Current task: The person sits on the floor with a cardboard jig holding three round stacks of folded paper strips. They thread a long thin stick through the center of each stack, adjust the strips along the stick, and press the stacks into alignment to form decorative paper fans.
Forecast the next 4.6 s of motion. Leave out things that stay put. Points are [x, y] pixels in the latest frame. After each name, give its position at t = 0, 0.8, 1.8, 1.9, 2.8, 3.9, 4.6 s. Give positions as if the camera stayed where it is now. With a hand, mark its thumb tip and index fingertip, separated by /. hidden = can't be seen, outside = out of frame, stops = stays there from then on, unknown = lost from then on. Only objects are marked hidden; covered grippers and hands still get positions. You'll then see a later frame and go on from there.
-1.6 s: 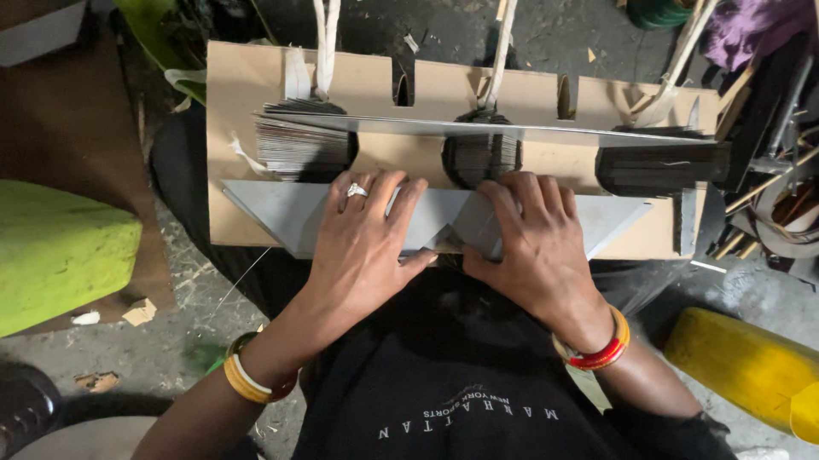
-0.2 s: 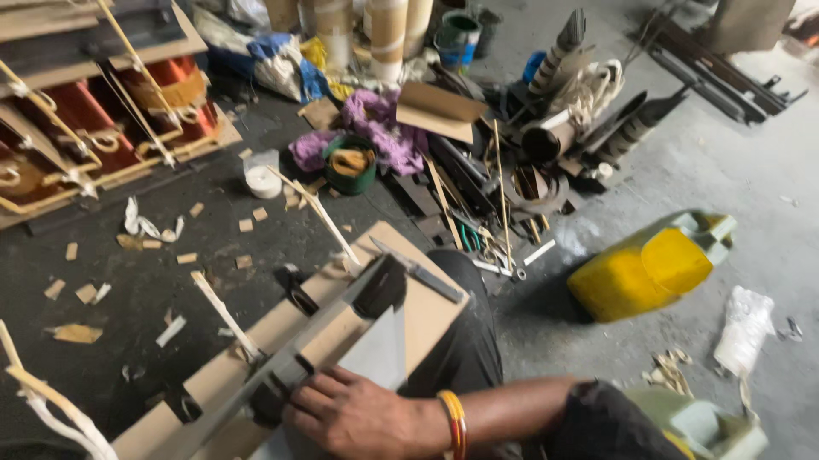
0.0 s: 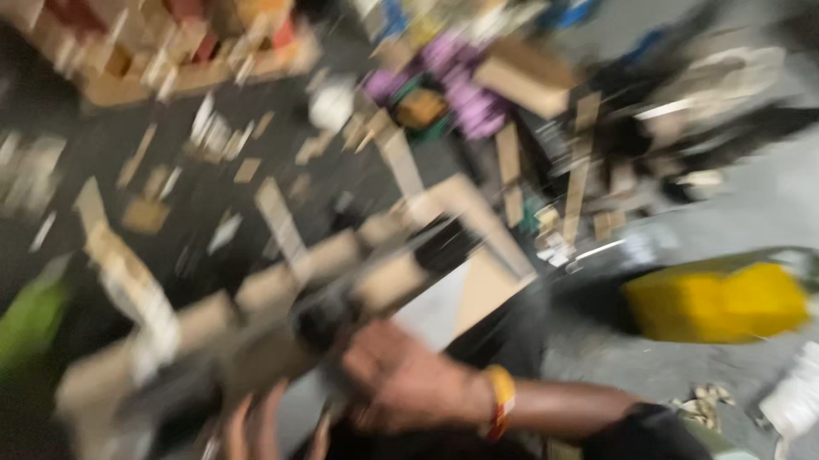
grey notched metal lamination sheet: [352, 371] [310, 359] [305, 327] [305, 324] [324, 308] [322, 305] [319, 301]
right hand: [367, 403]/[355, 363] [391, 324]/[388, 314] [355, 304]/[346, 293] [350, 300]/[340, 291] [367, 277]/[368, 269] [390, 265]/[381, 266] [371, 391]/[352, 338]

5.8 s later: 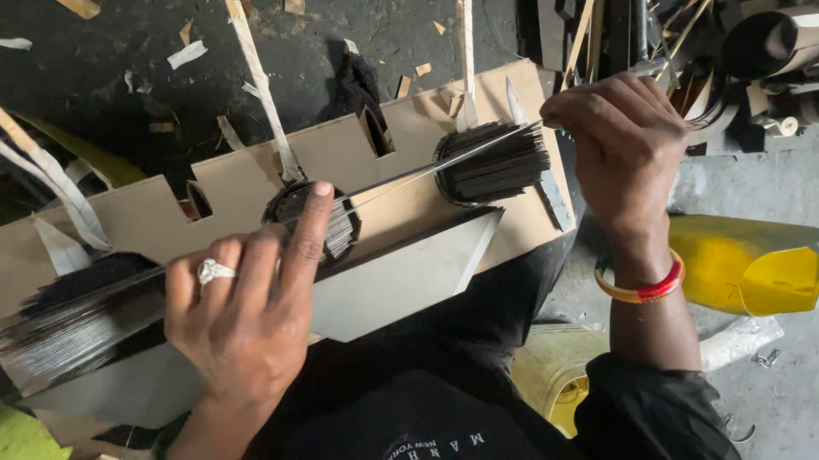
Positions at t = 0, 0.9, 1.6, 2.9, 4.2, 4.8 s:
grey notched metal lamination sheet: [314, 220] [326, 223] [314, 213] [305, 209] [297, 208] [297, 208]
left hand: [290, 237]/[316, 195] [310, 225]/[341, 180] [290, 235]/[284, 207] [222, 240]/[213, 229] [325, 350]/[260, 272] [322, 331]/[266, 278]
right hand: [569, 103]/[555, 119] [582, 115]/[570, 118] [569, 151]/[556, 130] [531, 148]/[524, 148] [375, 306]/[355, 255] [359, 314]/[336, 258]

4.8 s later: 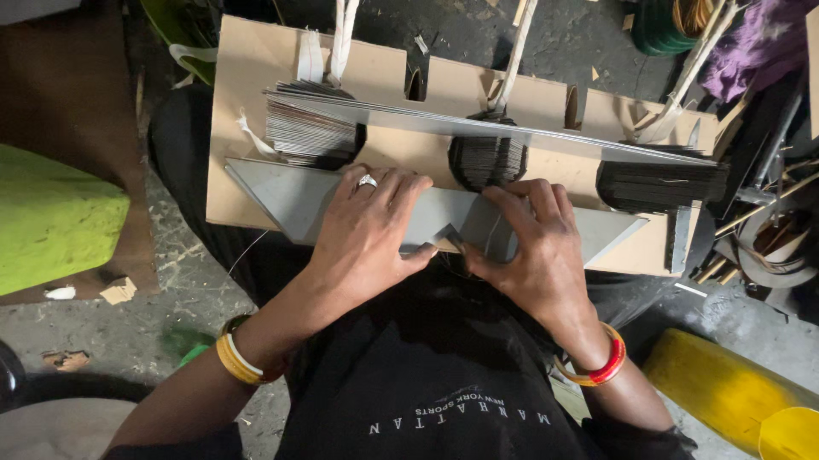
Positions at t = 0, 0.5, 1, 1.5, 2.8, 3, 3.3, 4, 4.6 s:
grey notched metal lamination sheet: [443, 210] [454, 213] [476, 158] [478, 135] [491, 137] stops
grey notched metal lamination sheet: hidden hidden [458, 217] [458, 217] [458, 217] [458, 217] [458, 217] [452, 212] [422, 204]
left hand: [430, 248]/[422, 177] [435, 235]/[450, 210] [268, 111]/[260, 94] [253, 105]/[245, 91] [301, 116]/[298, 120] [301, 114]/[303, 119] [339, 131]/[334, 118] [430, 247]/[423, 181] [394, 207]/[424, 188]
right hand: [473, 248]/[490, 190] [490, 242]/[518, 215] [535, 191]/[551, 181] [518, 162]/[531, 135] [588, 164]/[576, 138] [581, 156]/[577, 149] [563, 171]/[567, 150] [462, 245]/[494, 189] [614, 239]/[600, 231]

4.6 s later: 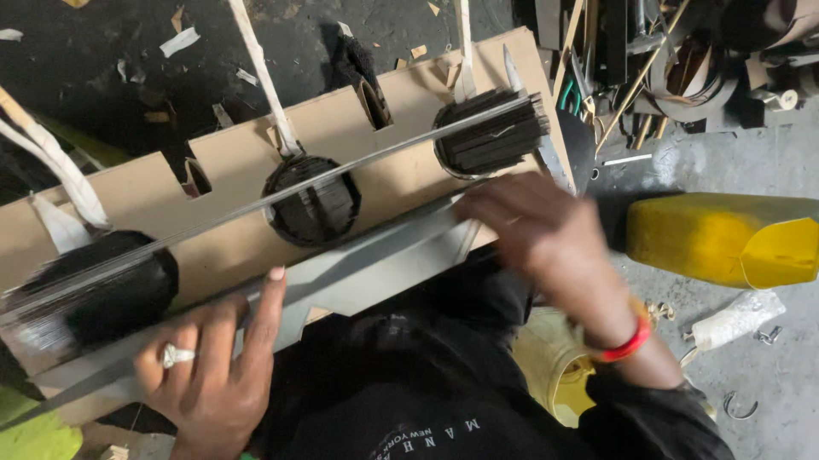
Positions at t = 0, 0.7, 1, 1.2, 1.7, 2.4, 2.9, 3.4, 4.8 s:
grey notched metal lamination sheet: [262, 302] [312, 188] [319, 205] [320, 200] [324, 205] [313, 187] [305, 185] [307, 182] [298, 182]
left hand: [254, 304]/[270, 271] [300, 193]/[320, 148] [308, 197]/[330, 156] [306, 206]/[322, 165] [330, 198]/[349, 151] [282, 201]/[277, 185] [231, 216]/[222, 212] [215, 217]/[217, 222] [318, 315]/[263, 256]
right hand: [483, 213]/[464, 214] [582, 85]/[560, 91] [588, 86]/[561, 93] [589, 85]/[563, 90] [594, 79]/[569, 84] [558, 116]/[548, 114] [527, 118]/[514, 117] [506, 118]/[497, 123] [366, 297]/[341, 229]

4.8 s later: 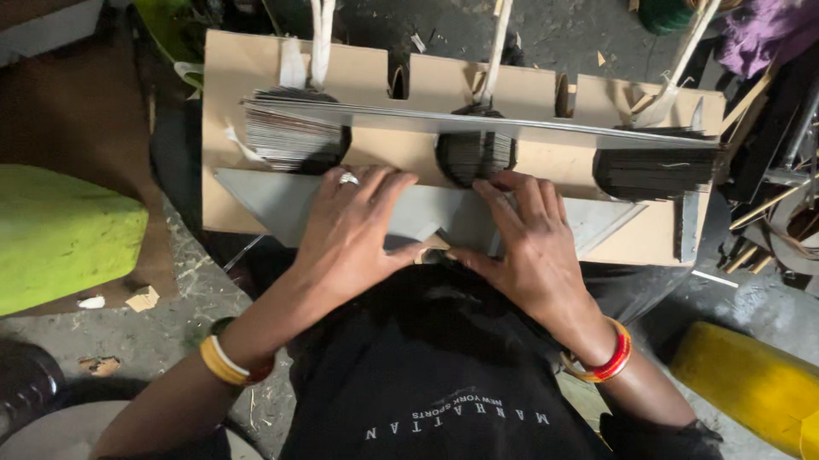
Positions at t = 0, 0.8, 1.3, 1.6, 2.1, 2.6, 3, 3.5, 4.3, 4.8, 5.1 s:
grey notched metal lamination sheet: [435, 211] [448, 210] [462, 148] [456, 137] [483, 127] [486, 130] [482, 129] stops
left hand: [418, 247]/[409, 173] [416, 231]/[426, 209] [244, 114]/[237, 102] [230, 109]/[221, 97] [227, 126]/[225, 124] [240, 133]/[235, 134] [249, 123]/[247, 127] [277, 109]/[281, 124] [427, 253]/[418, 177] [427, 242]/[421, 178] [402, 243]/[412, 207]
right hand: [465, 253]/[483, 182] [504, 236]/[520, 225] [527, 176]/[534, 170] [497, 157]/[506, 143] [526, 132]/[549, 129] [530, 138]/[548, 131] [548, 141]/[543, 137] [564, 146]/[554, 142] [483, 240]/[494, 183] [456, 243]/[485, 183] [465, 250]/[475, 218]

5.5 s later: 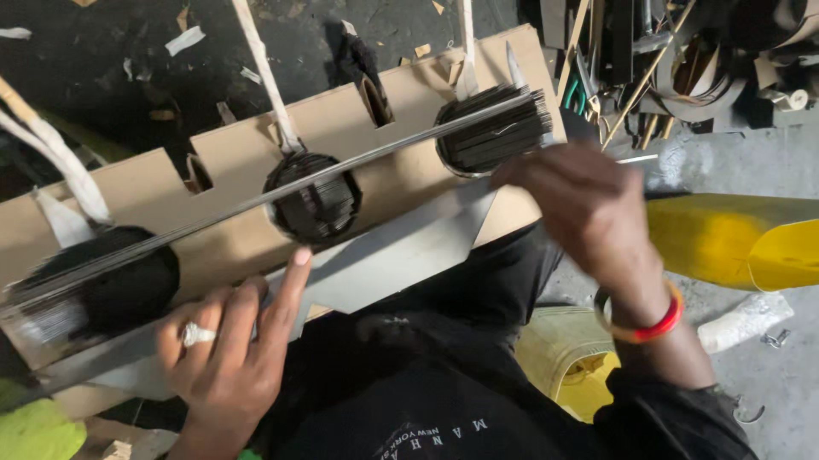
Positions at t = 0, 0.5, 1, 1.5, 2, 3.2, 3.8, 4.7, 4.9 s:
grey notched metal lamination sheet: [282, 287] [311, 182] [327, 197] [310, 184] [306, 180] stops
left hand: [271, 286]/[295, 254] [292, 192]/[323, 155] [319, 202]/[328, 172] [286, 196]/[281, 185] [234, 209]/[221, 206] [279, 266]/[235, 232] [323, 305]/[273, 253] [284, 313]/[280, 285] [150, 333]/[142, 317]
right hand: [532, 166]/[506, 176] [577, 82]/[556, 93] [580, 84]/[561, 81] [560, 120]/[545, 104] [534, 123]/[523, 121] [467, 166]/[463, 153] [362, 291]/[342, 228] [403, 249]/[390, 230] [406, 234]/[408, 222]

